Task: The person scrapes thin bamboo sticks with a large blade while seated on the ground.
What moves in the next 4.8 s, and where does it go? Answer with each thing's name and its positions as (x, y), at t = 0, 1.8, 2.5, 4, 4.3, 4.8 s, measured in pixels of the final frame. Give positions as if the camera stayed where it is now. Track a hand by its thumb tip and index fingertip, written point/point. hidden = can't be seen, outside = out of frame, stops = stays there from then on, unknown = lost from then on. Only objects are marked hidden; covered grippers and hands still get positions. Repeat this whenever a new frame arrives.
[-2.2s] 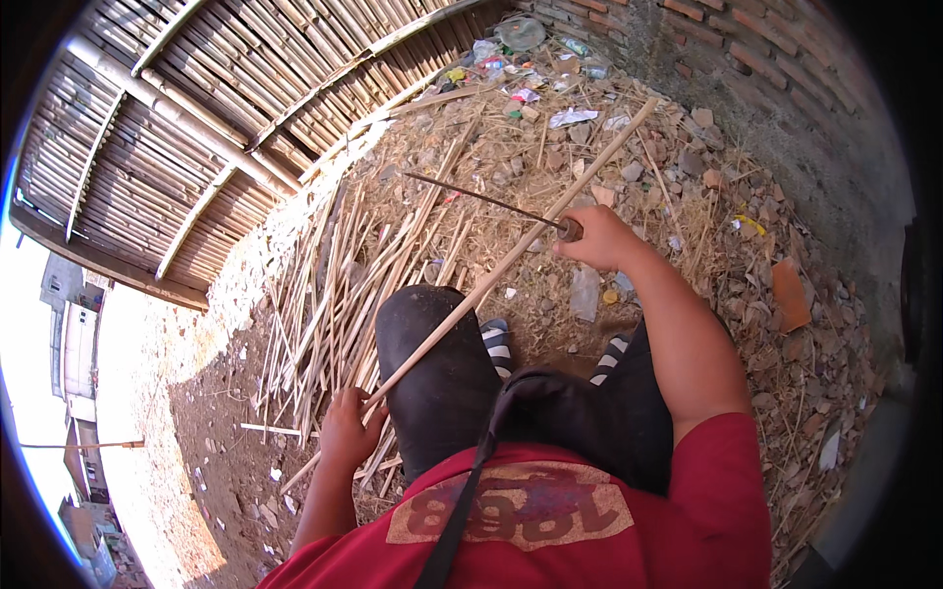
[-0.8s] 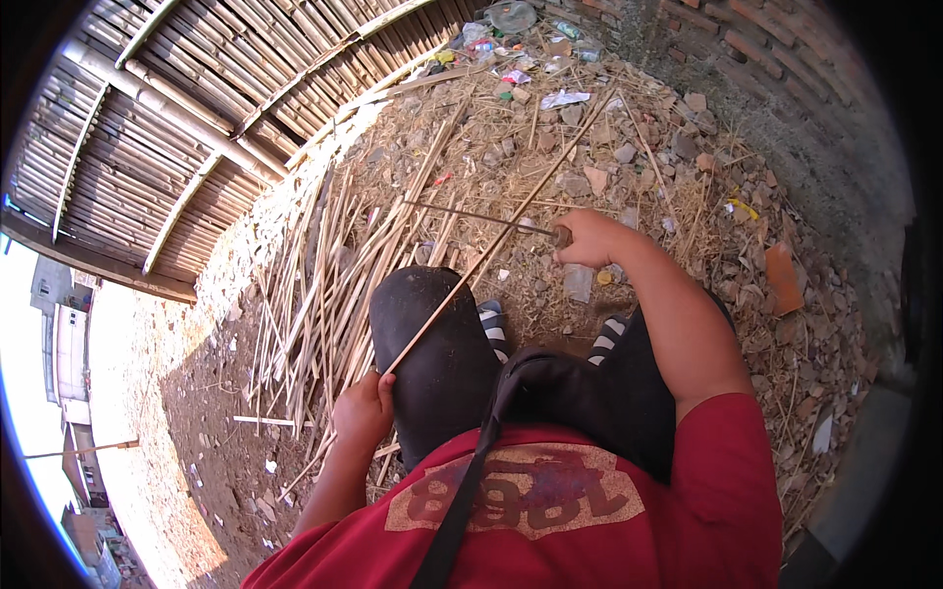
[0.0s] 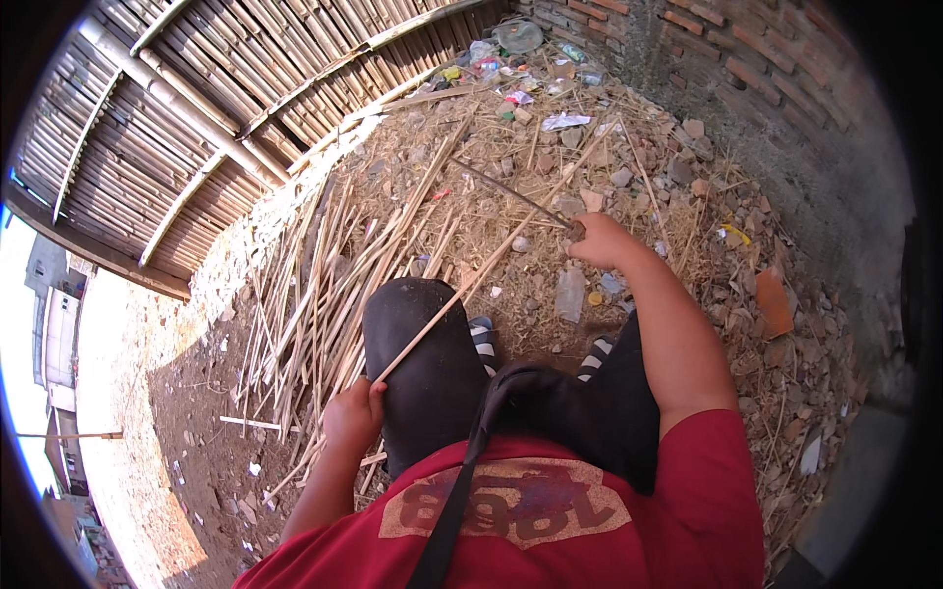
large machete blade: (519, 196) (558, 150) (520, 215) (508, 199) (552, 147) (500, 205)
thin bamboo stick: (448, 306) (471, 317) (456, 315) (464, 269) (470, 281) (450, 288)
left hand: (381, 383)/(366, 399) (376, 395)/(363, 399) (379, 393)/(366, 407) (372, 387)/(364, 403) (359, 395)/(356, 423) (357, 401)/(355, 424)
right hand: (570, 253)/(575, 246) (597, 223)/(609, 213) (578, 258)/(577, 246) (574, 243)/(579, 229) (600, 214)/(610, 206) (581, 239)/(585, 225)

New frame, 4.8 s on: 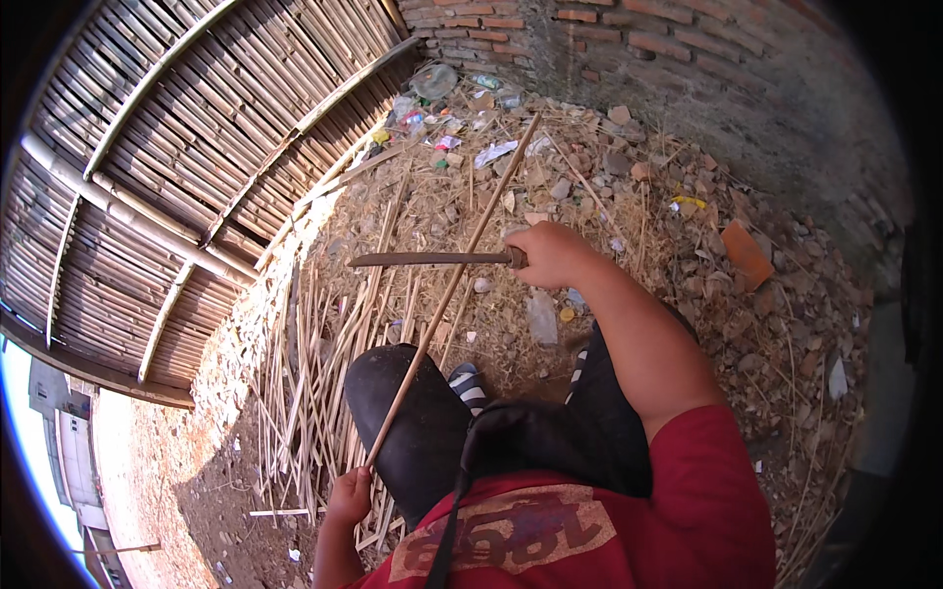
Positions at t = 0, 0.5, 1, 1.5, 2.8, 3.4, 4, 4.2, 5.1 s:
large machete blade: (442, 258) (548, 137) (562, 139) (443, 240) (484, 220) (465, 252) (473, 223) (461, 253) (466, 239)
thin bamboo stick: (424, 345) (437, 349) (438, 352) (431, 358) (423, 380) (420, 372) (413, 374) (416, 366) (409, 369)
left hand: (364, 469)/(368, 489) (357, 475)/(359, 490) (376, 471)/(363, 470) (380, 462)/(375, 476) (374, 462)/(367, 476) (368, 461)/(363, 474) (365, 458)/(362, 472) (367, 458)/(364, 472) (365, 453)/(362, 463)
right hand: (527, 267)/(529, 252) (534, 210)/(542, 211) (526, 203)/(536, 204) (518, 265)/(525, 252) (543, 265)/(543, 249) (539, 268)/(535, 256) (530, 269)/(534, 256) (531, 291)/(531, 277) (531, 283)/(525, 275)

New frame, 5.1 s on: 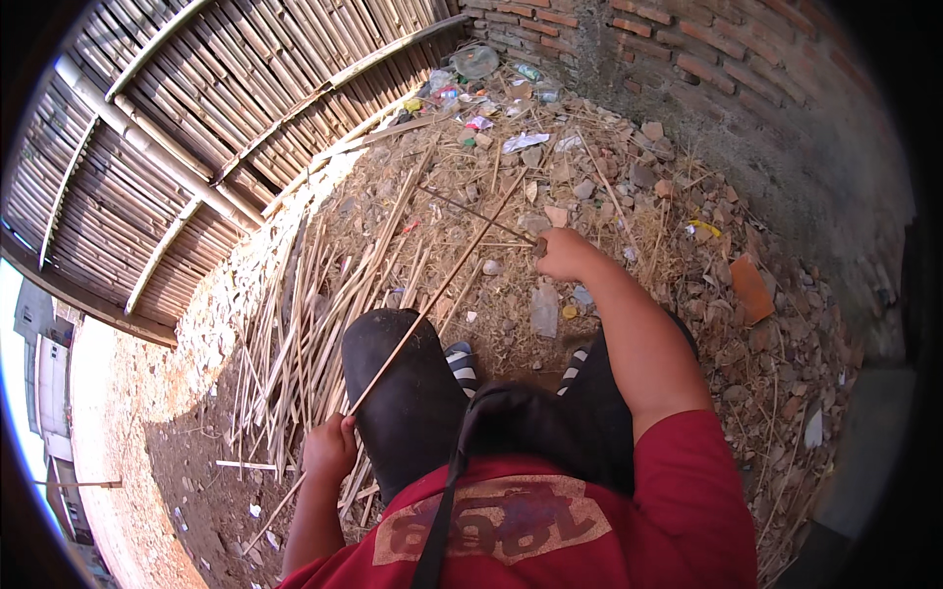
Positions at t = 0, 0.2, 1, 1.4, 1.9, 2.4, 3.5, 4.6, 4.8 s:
large machete blade: (483, 218) (459, 247) (462, 247) (453, 249) (440, 277) (481, 225) (435, 284) (420, 291) (474, 237)
left hand: (349, 418)/(343, 429) (346, 421)/(339, 434) (347, 416)/(339, 430) (349, 417)/(342, 431) (351, 419)/(344, 433) (353, 415)/(343, 428) (361, 408)/(354, 426) (359, 404)/(352, 420) (362, 400)/(352, 416)
right hand: (540, 272)/(535, 263) (535, 275)/(531, 263) (528, 276)/(528, 262) (517, 280)/(520, 268) (524, 285)/(522, 276) (533, 279)/(536, 272) (506, 303)/(511, 285) (503, 301)/(508, 292) (529, 280)/(533, 273)

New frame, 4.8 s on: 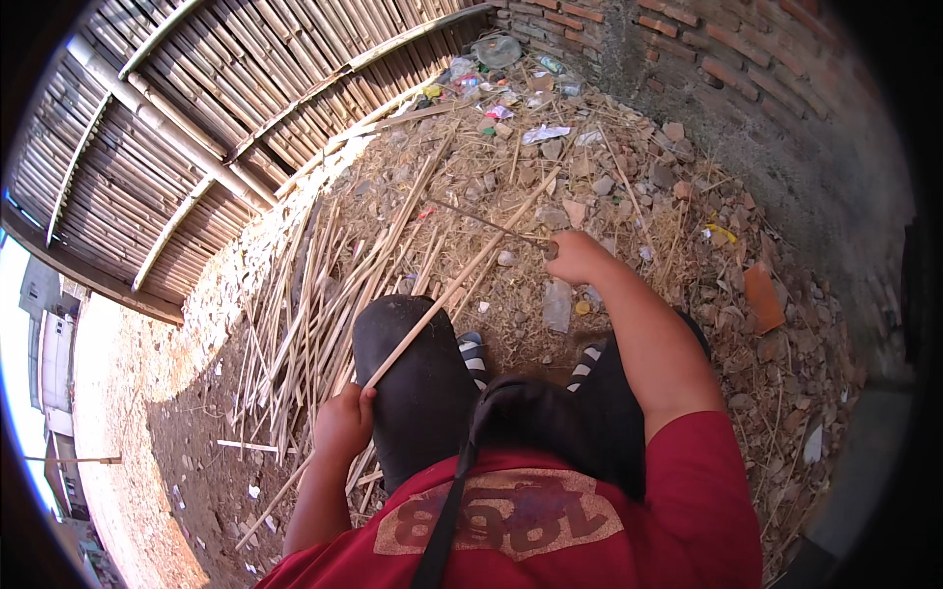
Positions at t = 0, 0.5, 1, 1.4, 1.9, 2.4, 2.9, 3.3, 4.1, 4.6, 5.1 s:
large machete blade: (494, 225) (465, 247) (460, 259) (452, 282) (446, 289) (475, 221) (485, 222) (496, 214) (464, 252) (468, 241) (457, 260)
right hand: (547, 273)/(551, 266) (534, 282)/(534, 274) (531, 286)/(537, 276) (534, 292)/(535, 278) (533, 290)/(529, 278) (536, 273)/(538, 263) (541, 267)/(542, 261) (542, 268)/(546, 260) (535, 284)/(535, 277) (538, 280)/(538, 268) (537, 270)/(541, 260)

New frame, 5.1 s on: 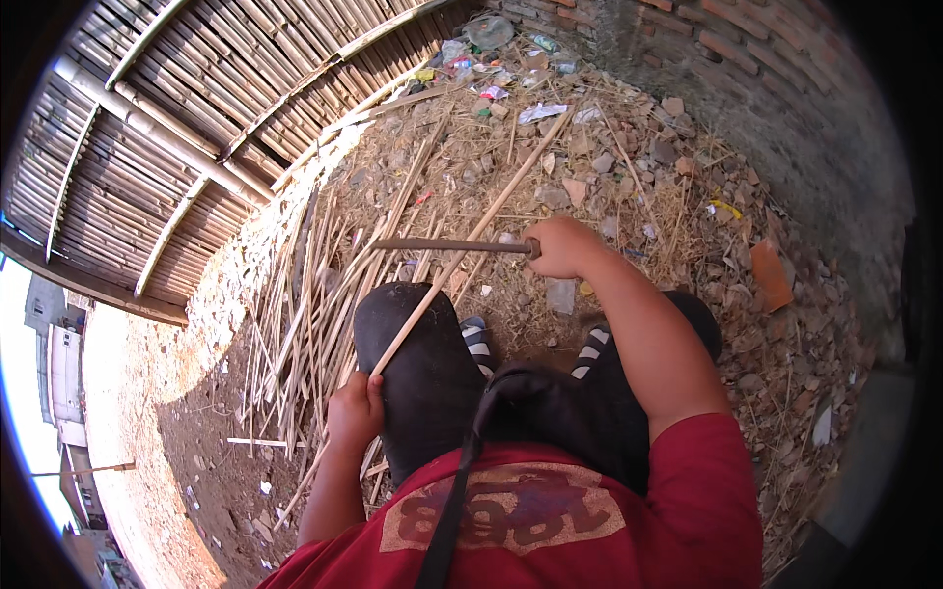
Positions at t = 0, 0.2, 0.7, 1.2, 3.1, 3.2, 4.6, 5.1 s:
large machete blade: (458, 246) (511, 192) (541, 122) (511, 146) (450, 213) (442, 232) (446, 250) (480, 221)
thin bamboo stick: (423, 305) (424, 311) (337, 283) (371, 157) (423, 269) (419, 274) (421, 310) (414, 319)
left hand: (376, 376)/(365, 391) (372, 376)/(359, 391) (357, 286)/(328, 292) (429, 198)/(401, 181) (360, 368)/(362, 387) (362, 377)/(363, 395) (376, 395)/(369, 411) (368, 388)/(364, 410)
right hand: (541, 254)/(544, 243) (565, 242)/(567, 235) (570, 205)/(582, 190) (546, 241)/(551, 230) (521, 258)/(531, 242) (515, 268)/(523, 252) (519, 277)/(521, 268) (536, 259)/(537, 254)

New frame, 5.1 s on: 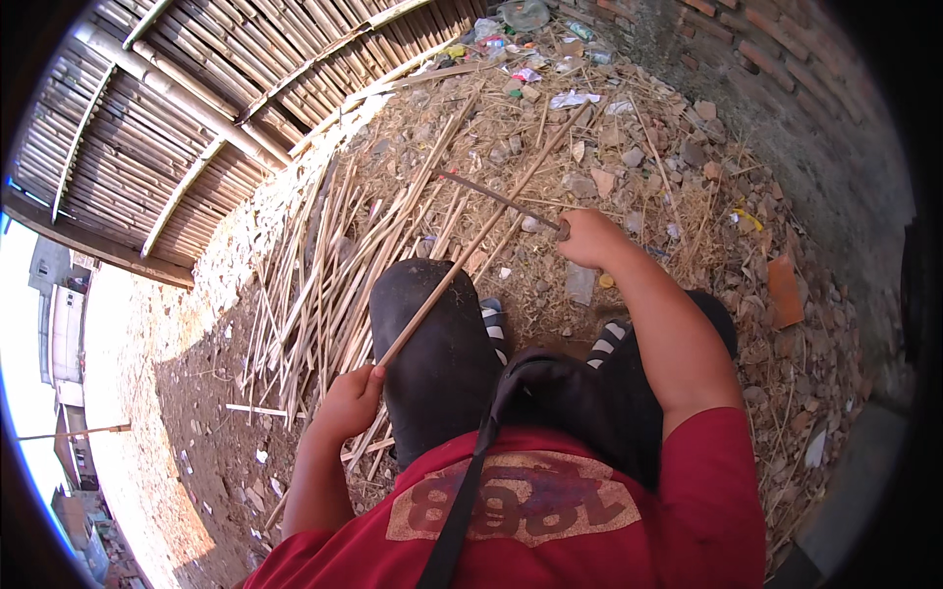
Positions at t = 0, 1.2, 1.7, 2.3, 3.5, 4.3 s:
large machete blade: (508, 202) (499, 196) (468, 243) (504, 195) (491, 209) (485, 210)
right hand: (562, 246)/(564, 241) (562, 250)/(562, 245) (554, 272)/(552, 263) (562, 257)/(564, 247) stops

